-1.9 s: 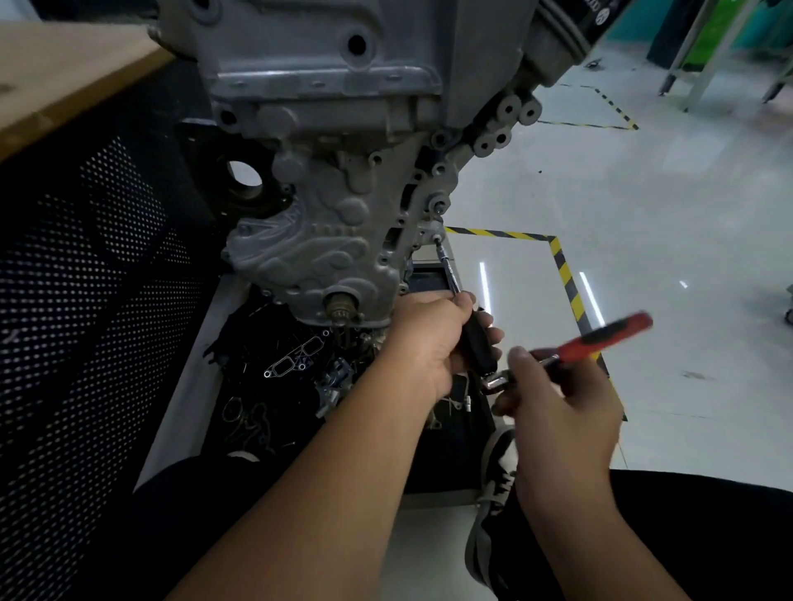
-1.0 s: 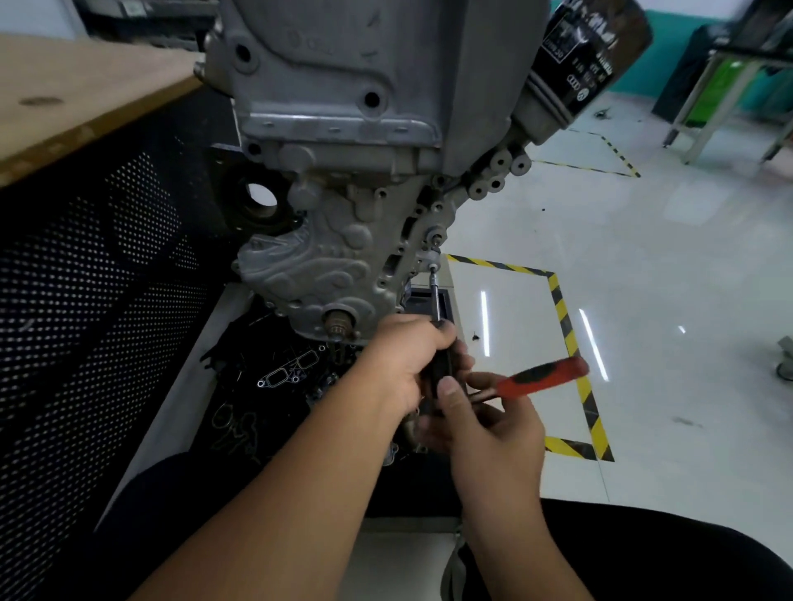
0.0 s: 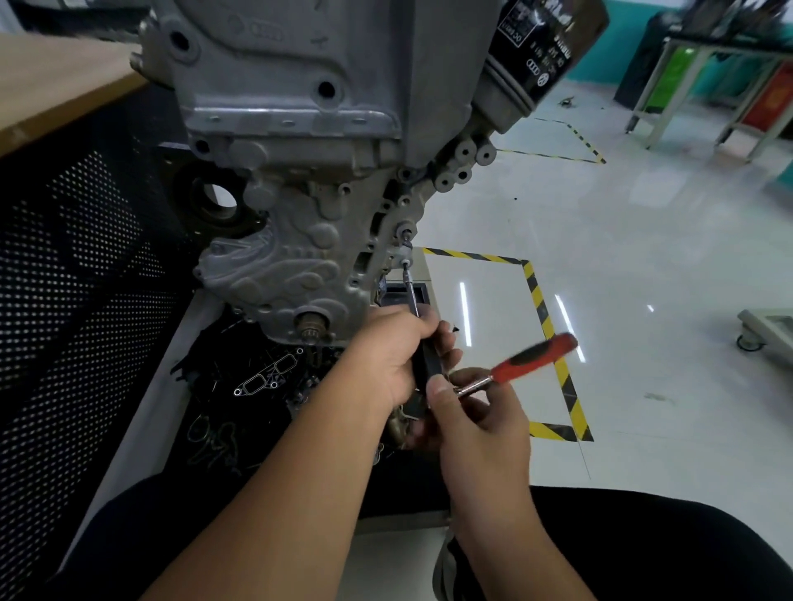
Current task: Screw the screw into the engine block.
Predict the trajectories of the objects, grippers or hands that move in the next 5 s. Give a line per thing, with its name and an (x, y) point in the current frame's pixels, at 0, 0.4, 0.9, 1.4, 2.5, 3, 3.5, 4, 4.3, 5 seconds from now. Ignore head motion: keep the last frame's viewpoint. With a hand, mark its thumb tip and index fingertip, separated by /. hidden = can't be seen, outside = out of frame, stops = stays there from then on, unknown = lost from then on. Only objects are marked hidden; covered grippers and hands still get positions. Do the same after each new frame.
red-handled ratchet with black socket driver: (426, 363) (432, 356) (435, 359) (453, 347) (446, 354) (437, 363) (446, 361) (446, 353) (442, 355) (447, 360)
left hand: (435, 322)/(436, 317) (438, 320)/(437, 317) (440, 310)/(441, 310) (438, 315)/(454, 317) (434, 319)/(444, 323) (433, 320)/(443, 326) (439, 328)/(444, 324) (447, 320)/(450, 323) (444, 316)/(445, 320) (444, 322)/(445, 316)
right hand: (448, 375)/(446, 381) (447, 369)/(459, 368) (455, 370)/(443, 382) (488, 350)/(455, 353) (472, 359)/(455, 367) (462, 364)/(452, 372) (455, 364)/(473, 365) (455, 367)/(454, 382) (472, 354)/(470, 378) (453, 356)/(460, 374)

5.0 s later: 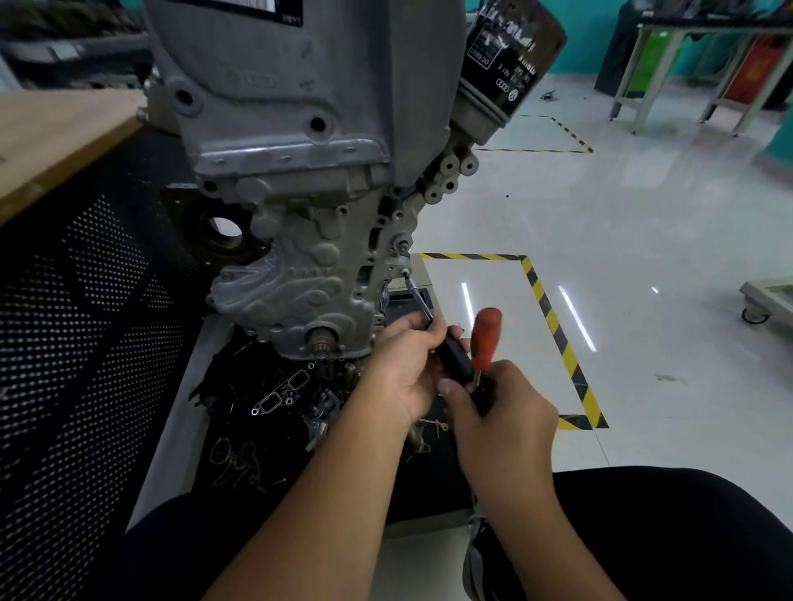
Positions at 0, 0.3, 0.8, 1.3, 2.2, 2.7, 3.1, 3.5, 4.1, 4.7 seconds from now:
right hand: (459, 355)/(467, 372) (469, 359)/(470, 375) (453, 368)/(460, 369) (465, 367)/(454, 386) (468, 359)/(455, 374) (467, 366)/(472, 377) (464, 366)/(468, 373) (461, 359)/(454, 364) (468, 361)/(467, 374) (476, 360)/(455, 362)

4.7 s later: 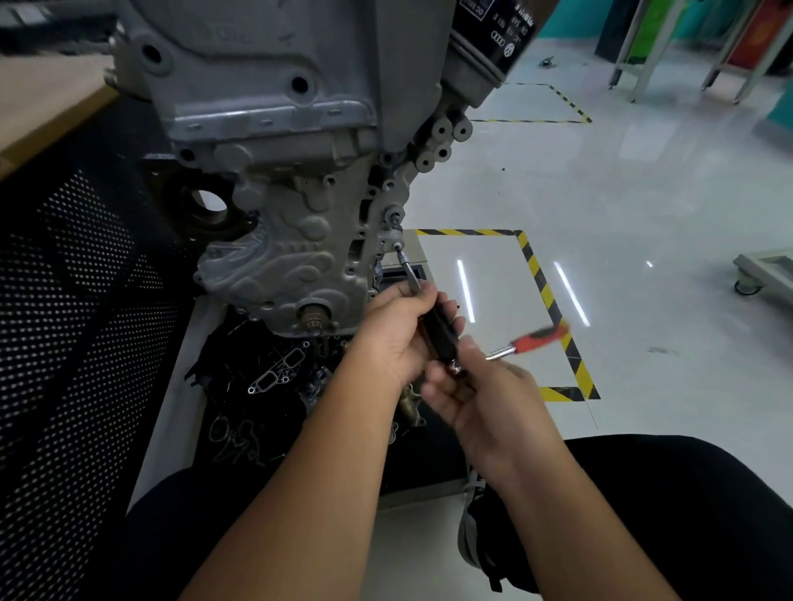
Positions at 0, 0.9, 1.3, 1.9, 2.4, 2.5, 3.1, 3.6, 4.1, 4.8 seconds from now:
left hand: (440, 292)/(440, 295) (433, 288)/(438, 293) (434, 286)/(434, 297) (450, 304)/(451, 305) (444, 296)/(444, 302) (442, 290)/(443, 297) (436, 297)/(438, 299) (429, 296)/(435, 298) (430, 290)/(435, 292) (408, 275)/(425, 282)
right hand: (468, 334)/(448, 337) (465, 327)/(447, 342) (456, 340)/(439, 349) (446, 350)/(461, 334) (439, 359)/(457, 348) (440, 353)/(454, 346) (445, 353)/(460, 343) (447, 347)/(456, 348) (476, 327)/(450, 349) (455, 348)/(450, 360)

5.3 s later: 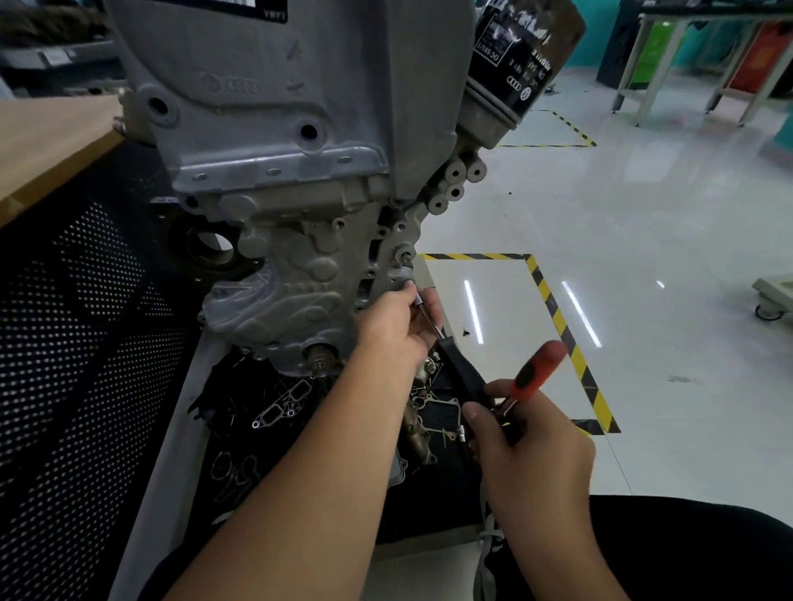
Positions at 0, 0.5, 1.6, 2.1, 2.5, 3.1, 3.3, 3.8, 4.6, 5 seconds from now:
red-handled ratchet with black socket driver: (465, 375) (450, 380) (453, 379) (446, 387) (444, 386) (454, 389) (444, 388) (449, 386) (448, 385) (452, 376)
left hand: (416, 290)/(422, 297) (417, 286)/(419, 294) (438, 361)/(451, 348) (438, 351)/(445, 356) (433, 360)/(447, 348) (456, 347)/(458, 348) (438, 340)/(453, 337) (447, 346)/(457, 338) (445, 337)/(447, 343) (447, 335)/(452, 332)
right hand: (467, 403)/(478, 398) (461, 406)/(464, 407) (473, 393)/(469, 400) (460, 401)/(457, 398) (465, 399)/(446, 408) (462, 413)/(473, 404) (461, 402)/(442, 412) (474, 401)/(472, 405) (474, 392)/(457, 398) (471, 393)/(454, 400)

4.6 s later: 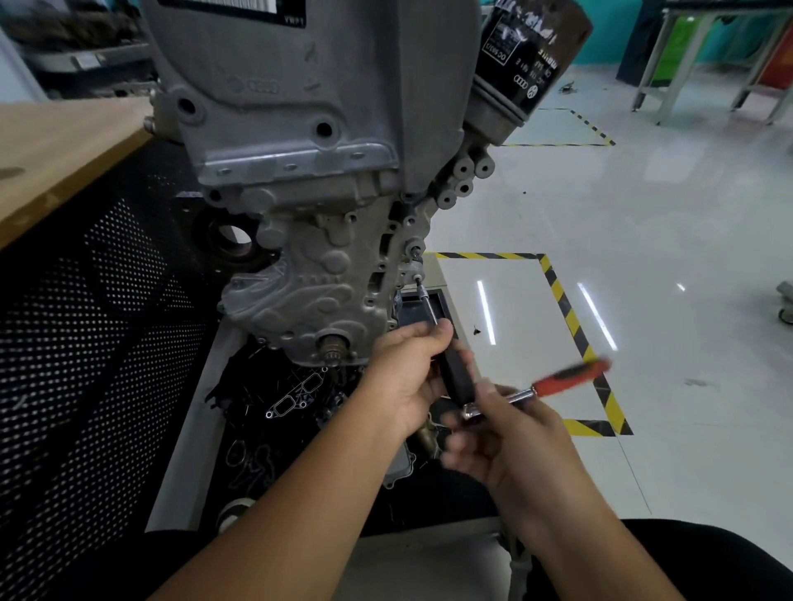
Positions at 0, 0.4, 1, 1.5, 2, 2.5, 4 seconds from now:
left hand: (453, 328)/(455, 334) (455, 326)/(460, 324) (415, 292)/(428, 296) (427, 279)/(425, 283) (427, 279)/(433, 286) (424, 278)/(430, 285) (423, 293)/(428, 296)
right hand: (480, 380)/(463, 387) (476, 381)/(460, 386) (469, 393)/(461, 398) (484, 401)/(481, 387) (487, 403)/(484, 398) (486, 397)/(484, 390) (447, 369)/(443, 366)

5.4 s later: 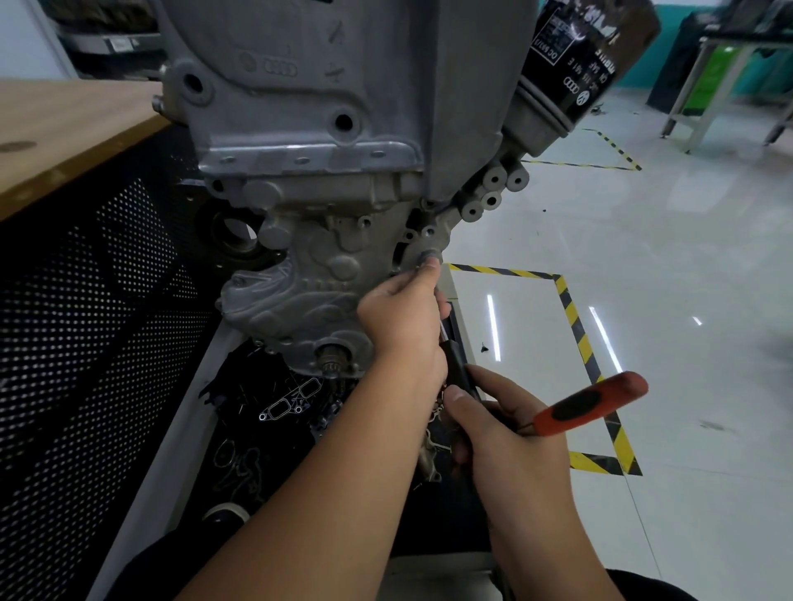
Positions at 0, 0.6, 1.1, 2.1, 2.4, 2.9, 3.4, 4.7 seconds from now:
red-handled ratchet with black socket driver: (460, 375) (462, 377) (470, 385) (485, 374) (487, 371) (480, 373) (472, 363) (477, 369)
left hand: (439, 264)/(441, 276) (429, 255)/(439, 299) (436, 262)/(446, 279) (438, 264)/(447, 277) (442, 268)/(446, 273) (441, 265)/(444, 273) (440, 264)/(435, 269) (460, 298)/(466, 303)
right hand: (449, 391)/(464, 361) (459, 398)/(468, 370) (458, 395)/(480, 370) (469, 385)/(481, 355) (475, 384)/(485, 352) (469, 387)/(476, 363) (459, 384)/(449, 352) (459, 379)/(478, 355)

